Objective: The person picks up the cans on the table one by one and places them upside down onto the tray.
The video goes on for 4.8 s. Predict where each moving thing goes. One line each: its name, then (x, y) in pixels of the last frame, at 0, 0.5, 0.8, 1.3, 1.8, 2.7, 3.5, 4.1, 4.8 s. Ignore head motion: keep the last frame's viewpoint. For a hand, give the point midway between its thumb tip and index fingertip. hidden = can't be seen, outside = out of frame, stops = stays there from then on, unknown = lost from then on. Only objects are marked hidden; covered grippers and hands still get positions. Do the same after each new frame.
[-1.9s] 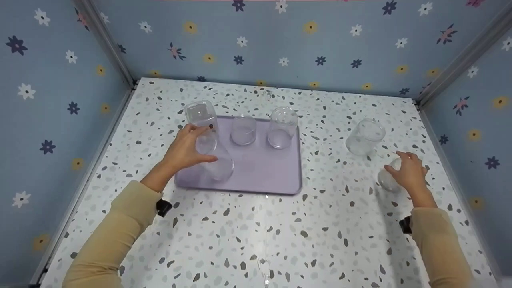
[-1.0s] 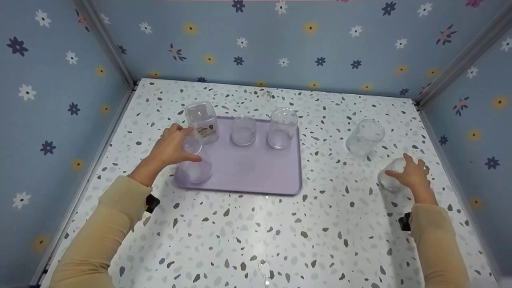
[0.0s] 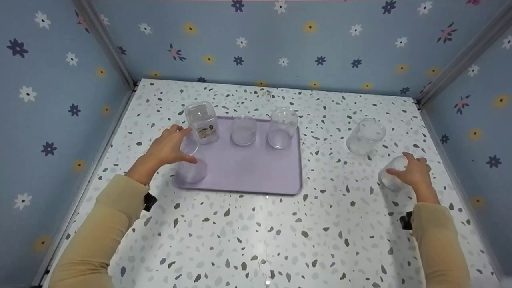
wide clear plastic jar: (396, 174) (389, 168) (383, 165) (371, 159) (352, 155) (329, 152) (319, 152) (301, 157) (289, 159)
left hand: (189, 141) (190, 138) (192, 132) (202, 126) (214, 125) (239, 130) (253, 137) (269, 147) (274, 149)
right hand: (389, 157) (384, 152) (379, 150) (368, 146) (351, 144) (334, 140) (325, 139) (308, 142) (297, 143)

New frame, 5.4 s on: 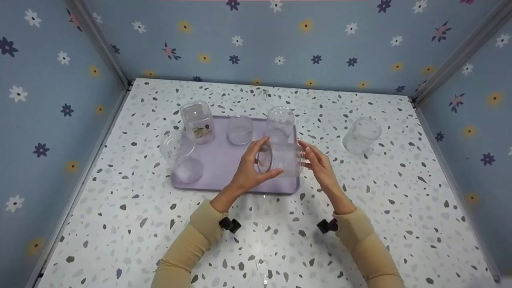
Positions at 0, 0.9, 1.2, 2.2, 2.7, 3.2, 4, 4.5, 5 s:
wide clear plastic jar: (279, 159) (254, 161) (246, 162) (238, 164) stops
round clear plastic jar: (362, 136) (362, 136) (362, 136) (362, 136) (362, 136) (362, 136) (362, 136) (360, 136) (350, 134)
left hand: (269, 149) (252, 149) (247, 151) (241, 153) (240, 154) (239, 154) (240, 155) (239, 152) (241, 147)
right hand: (296, 142) (309, 130) (319, 126) (349, 119) (355, 118) (356, 119) (358, 121) (360, 121) (355, 119)

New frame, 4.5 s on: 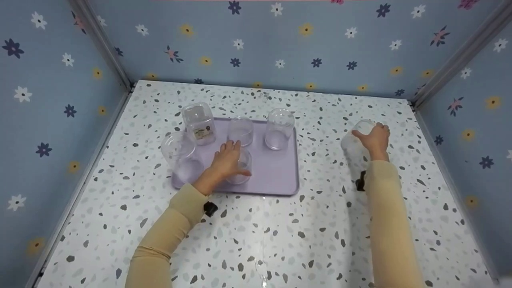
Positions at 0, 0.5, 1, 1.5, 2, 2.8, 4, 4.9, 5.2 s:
round clear plastic jar: (359, 138) (349, 136) (338, 134) (322, 139) (306, 146) (291, 155) (282, 160) (277, 163) (277, 164)
left hand: (239, 154) (241, 148) (245, 144) (252, 141) (260, 138) (270, 145) (276, 150) (283, 154) (284, 154)
right hand: (360, 124) (354, 121) (343, 125) (330, 131) (316, 137) (300, 147) (300, 149) (301, 153) (305, 153)

